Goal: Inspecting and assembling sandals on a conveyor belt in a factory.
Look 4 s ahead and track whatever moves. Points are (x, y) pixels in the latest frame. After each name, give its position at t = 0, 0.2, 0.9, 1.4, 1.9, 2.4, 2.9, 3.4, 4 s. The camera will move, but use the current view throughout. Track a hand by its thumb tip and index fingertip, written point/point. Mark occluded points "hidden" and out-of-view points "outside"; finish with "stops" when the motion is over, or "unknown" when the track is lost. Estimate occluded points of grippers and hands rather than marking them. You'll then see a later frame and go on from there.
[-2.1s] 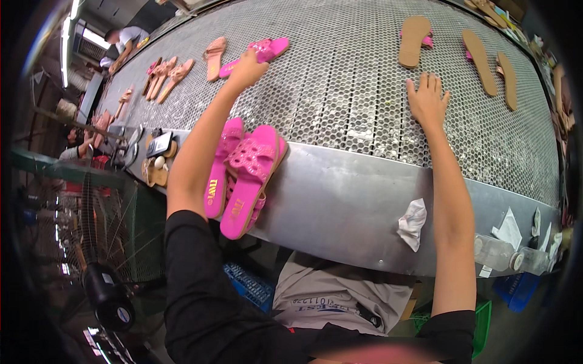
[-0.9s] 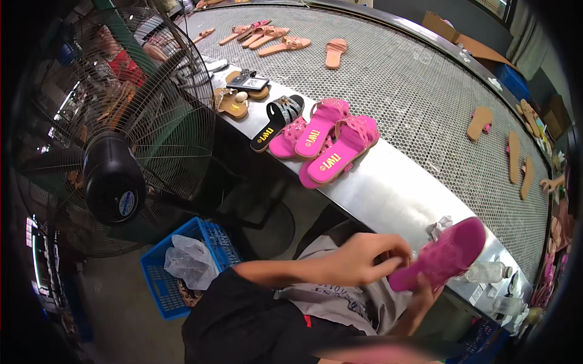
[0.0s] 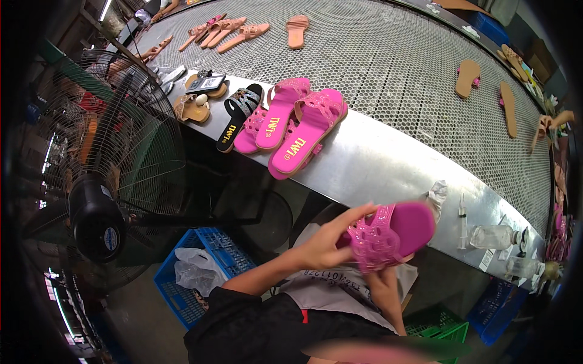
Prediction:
hot pink sandal: (384, 237) (347, 255) (353, 278) (452, 95) (472, 72) stops
peach cutout sandal: (297, 31) (297, 31) (297, 31) (297, 31) (297, 31) (316, 34) (326, 23) (458, 162) (401, 228)
left hand: (358, 250)/(371, 205) (348, 244)/(360, 226) (354, 280)/(359, 270) (328, 232)/(334, 228) (298, 130)/(308, 128) (318, 54)/(314, 44) (315, 17)/(318, 14) (366, 201)/(378, 188) (403, 186)/(405, 166)
right hand: (375, 266)/(380, 245) (378, 277)/(380, 249) (369, 285)/(367, 271) (469, 123)/(471, 113) (423, 79)/(431, 68) (430, 95)/(443, 90) (413, 99)/(423, 94) (441, 173)/(444, 146) (387, 259)/(406, 229)

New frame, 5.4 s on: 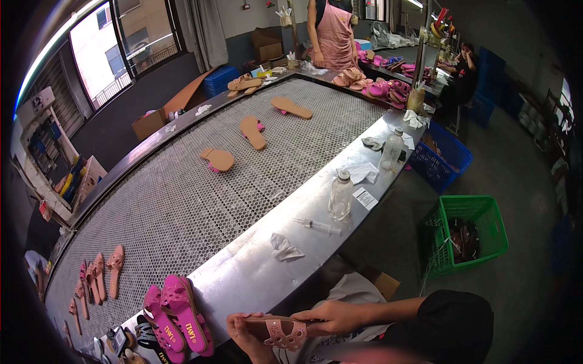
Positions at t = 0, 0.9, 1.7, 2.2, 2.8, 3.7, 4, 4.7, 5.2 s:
peach cutout sandal: (278, 331) (327, 317) (323, 305) (321, 304) (323, 303) (300, 322) (298, 318) (288, 317) (284, 308)
left hand: (235, 316)/(244, 316) (292, 307)/(299, 300) (297, 293)/(306, 289) (298, 293)/(307, 290) (298, 292)/(307, 291) (297, 335)/(290, 323) (286, 337)/(281, 328) (236, 326)/(248, 323) (233, 322)/(243, 319)
right hand: (307, 331)/(289, 316) (326, 309)/(320, 308) (328, 298)/(320, 298) (326, 296)/(321, 297) (322, 294)/(317, 295) (346, 305)/(338, 299) (345, 295)/(333, 281) (335, 274)/(329, 284) (330, 273)/(325, 282)

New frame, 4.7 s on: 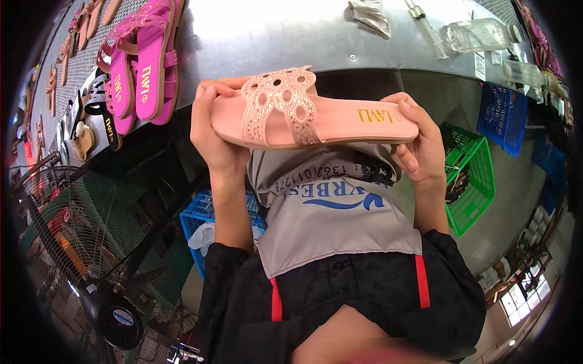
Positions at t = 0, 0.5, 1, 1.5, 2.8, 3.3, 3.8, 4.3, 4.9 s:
peach cutout sandal: (312, 116) (315, 95) outside hidden hidden hidden hidden hidden hidden
peach cutout sandal: (111, 10) (111, 10) (111, 10) (111, 10) (111, 10) (111, 10) (111, 10) outside hidden
left hand: (208, 90)/(231, 91) (208, 81)/(227, 80) (203, 78)/(224, 65) (262, 70)/(265, 54) (250, 73)/(254, 58) (253, 73)/(260, 58) (259, 52)/(261, 42) outside unknown
right hand: (407, 101)/(388, 104) (403, 93)/(384, 97) outside outside outside outside outside outside unknown

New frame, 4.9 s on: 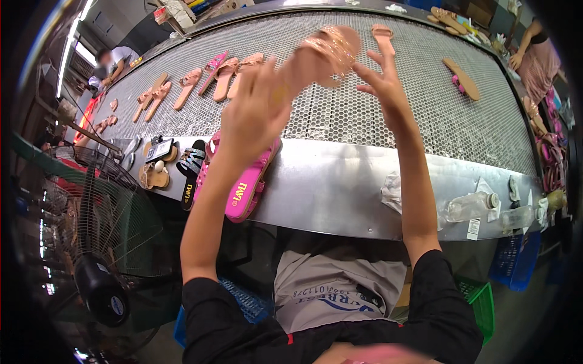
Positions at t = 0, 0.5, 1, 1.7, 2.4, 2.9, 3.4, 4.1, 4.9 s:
peach cutout sandal: (312, 62) (294, 286) (313, 309) (375, 127) (500, 49) (519, 21) (292, 20) (369, 30) (392, 39)
peach cutout sandal: (246, 71) (246, 71) (246, 71) (246, 71) (246, 71) (246, 71) (246, 71) (280, 63) (315, 102)
left hand: (285, 101)/(273, 60) (273, 236)/(276, 218) (334, 285)/(339, 274) (359, 193)/(359, 176) (365, 205)/(371, 168) (353, 239)/(365, 198) (271, 204)/(290, 177) (283, 93)/(282, 85) (257, 133)/(288, 76)
right hand: (360, 66)/(375, 51) (395, 234)/(408, 200) (364, 291)/(368, 275) (397, 188)/(397, 174) (496, 221)/(473, 191) (447, 233)/(432, 209) (381, 239)/(367, 222) (376, 81)/(380, 74) (380, 166)/(383, 154)

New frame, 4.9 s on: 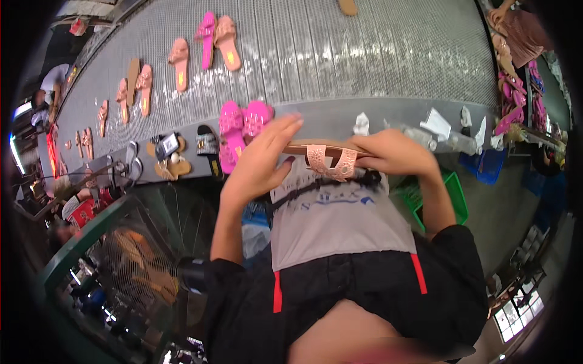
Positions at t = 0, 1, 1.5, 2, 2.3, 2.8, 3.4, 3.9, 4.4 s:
peach cutout sandal: (328, 155) (372, 152) (339, 157) (284, 74) (277, 61) outside stops
peach cutout sandal: (227, 42) (227, 42) (227, 42) (227, 42) (227, 42) (227, 42) (308, 69) (341, 178) (373, 185)
left hand: (294, 155)/(301, 122) (331, 166)/(321, 117) (345, 169)/(344, 152) (306, 123)/(309, 115) (293, 117)/(299, 105) (259, 65)/(249, 55) (311, 124)/(307, 106) (306, 164)/(309, 144) (329, 218)/(317, 156)
right hand: (354, 157)/(355, 144) (373, 182)/(377, 126) (371, 168)/(365, 146) (337, 112)/(339, 104) (332, 97)/(332, 90) (329, 13)/(325, 1) (313, 82)/(315, 76) (345, 168)/(343, 148) (389, 169)/(388, 132)

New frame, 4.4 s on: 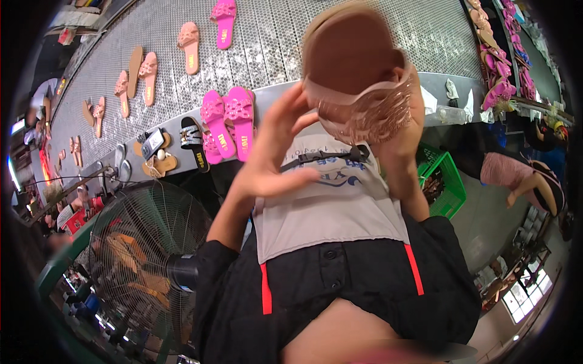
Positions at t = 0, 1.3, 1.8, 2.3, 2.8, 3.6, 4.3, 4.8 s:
peach cutout sandal: (357, 77) outside outside stops
hot pink sandal: (224, 22) (224, 22) (231, 18) (259, 55) (242, 151) (252, 149) (252, 125) outside
left hand: (323, 161)/(302, 89) (261, 82)/(259, 60) (242, 43)/(229, 33) (253, 102)/(257, 73) (237, 143)/(245, 123) (244, 140)/(235, 107) (287, 125)/(282, 113) (197, 96)/(188, 80)
right hand: (376, 97)/(370, 69) outside (296, 59)/(297, 51) (290, 69)/(289, 56) (298, 137)/(275, 121) (298, 156)/(288, 113) (316, 126)/(299, 111) outside

